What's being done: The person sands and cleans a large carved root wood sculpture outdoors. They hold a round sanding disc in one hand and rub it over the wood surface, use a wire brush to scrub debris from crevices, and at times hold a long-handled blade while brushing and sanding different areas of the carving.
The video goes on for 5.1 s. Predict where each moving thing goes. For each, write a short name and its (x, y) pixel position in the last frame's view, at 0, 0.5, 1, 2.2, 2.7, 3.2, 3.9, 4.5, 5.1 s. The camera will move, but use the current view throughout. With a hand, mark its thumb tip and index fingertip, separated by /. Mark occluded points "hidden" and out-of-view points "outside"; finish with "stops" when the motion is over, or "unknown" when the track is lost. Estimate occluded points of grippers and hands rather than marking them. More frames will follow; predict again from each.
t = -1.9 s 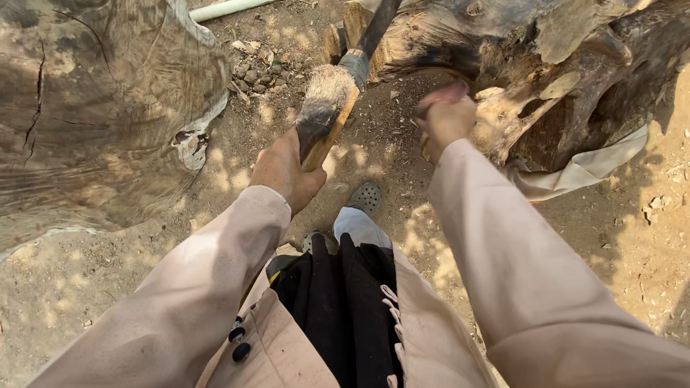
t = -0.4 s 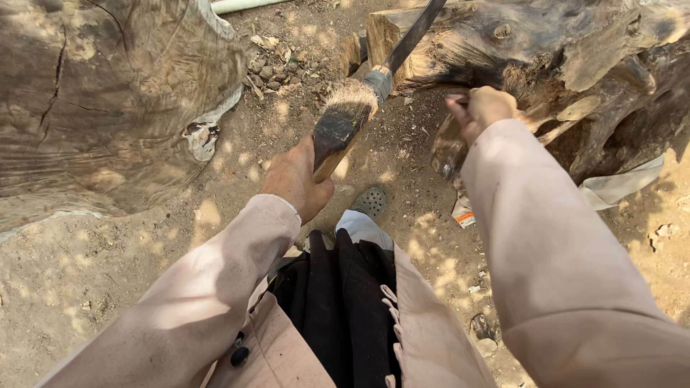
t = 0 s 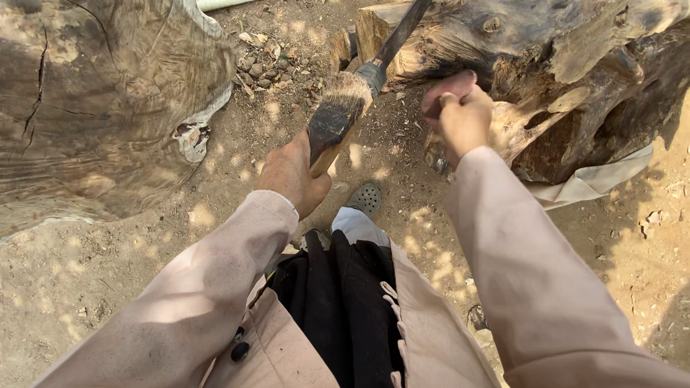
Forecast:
round reddish sanding disc: (448, 92) (468, 112) hidden (451, 103) (407, 99) (454, 111) (457, 125) (418, 100) (455, 83)
flat black brush with pale bristles: (332, 119) (337, 110) (339, 107) (319, 125) (327, 129) (337, 121) (361, 104) (361, 86) (350, 74)
blade with long wooden handle: (361, 102) (362, 98) (366, 90) (345, 109) (354, 113) (365, 103) (392, 84) (391, 71) (383, 59)
left hand: (322, 180)/(311, 152) (321, 175)/(314, 144) (328, 165)/(317, 136) (310, 186)/(296, 158) (313, 188)/(303, 158) (323, 178)/(312, 148) (342, 158)/(334, 130) (348, 146)/(338, 117) (341, 137)/(334, 100)
right hand: (460, 93)/(453, 92) (472, 101)/(467, 95) (472, 90)/(468, 89) (461, 98)/(456, 94) (433, 99)/(427, 92) (446, 103)/(435, 104) (446, 115)/(439, 116) (431, 95)/(426, 85) (456, 89)/(456, 80)

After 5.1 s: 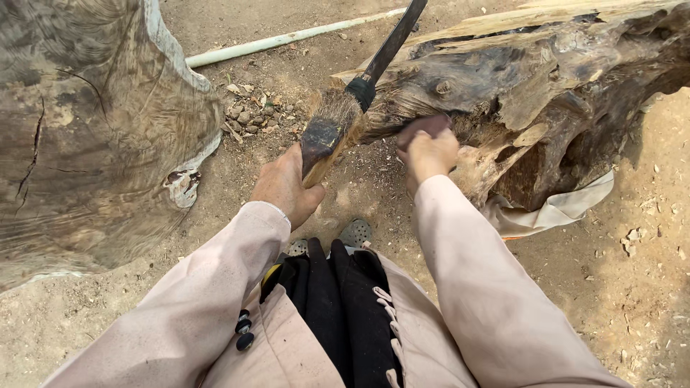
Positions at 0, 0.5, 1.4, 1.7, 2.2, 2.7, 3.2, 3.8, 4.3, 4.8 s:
round reddish sanding disc: (422, 131) (460, 146) (477, 139) (467, 146) (479, 158) (491, 124) (493, 126) (521, 85) (467, 88) (414, 92)
flat black brush with pale bristles: (323, 135) (311, 133) (366, 137) (367, 134) (359, 129) (362, 127) (353, 134) (351, 133) (320, 130) (300, 135)
blade with long wooden handle: (351, 121) (337, 117) (395, 127) (397, 123) (388, 117) (391, 113) (381, 120) (379, 119) (346, 112) (324, 116)
left hand: (318, 190)/(311, 156) (308, 188)/(301, 156) (346, 186)/(344, 158) (348, 183)/(348, 151) (344, 179)/(340, 152) (344, 177)/(343, 147) (338, 185)/(334, 155) (338, 184)/(335, 157) (316, 186)/(307, 157) (297, 192)/(286, 168)
right hand: (423, 137)/(423, 129) (455, 154)/(459, 147) (482, 148)/(480, 148) (471, 153)/(474, 152) (474, 150)/(474, 147) (500, 127)/(502, 134) (515, 110)/(521, 110) (515, 85)/(522, 93) (450, 98)/(461, 104) (418, 77)/(420, 72)

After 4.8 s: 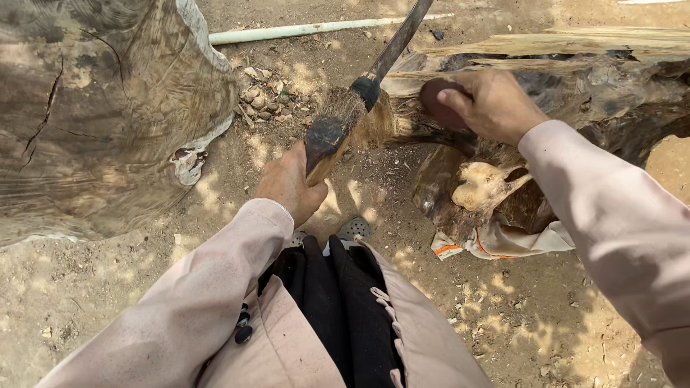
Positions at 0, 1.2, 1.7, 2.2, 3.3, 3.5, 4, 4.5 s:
round reddish sanding disc: (444, 103) (398, 65) (307, 162) (305, 142) (297, 113) (300, 121) (301, 137) (295, 147)
flat black brush with pale bristles: (328, 131) (284, 130) (307, 106) (327, 137) (510, 159) (347, 162) (389, 169) (448, 166)
blade with long wooden handle: (354, 116) (308, 111) (298, 113) (281, 100) (285, 74) (291, 75) (296, 93) (290, 100)
left hand: (318, 188)/(308, 162) (297, 186)/(283, 153) (309, 167)/(311, 140) (319, 178)/(299, 116) (309, 121)/(302, 125) (310, 127)/(305, 131) (311, 149)/(307, 149) (305, 157)/(301, 159)
right hand: (451, 90)/(452, 84) (393, 76)/(392, 72) (318, 130)/(307, 153) (343, 113)/(326, 138) (456, 169)/(468, 156) (388, 181)/(390, 165) (390, 181)/(387, 171) (428, 181)/(419, 170)

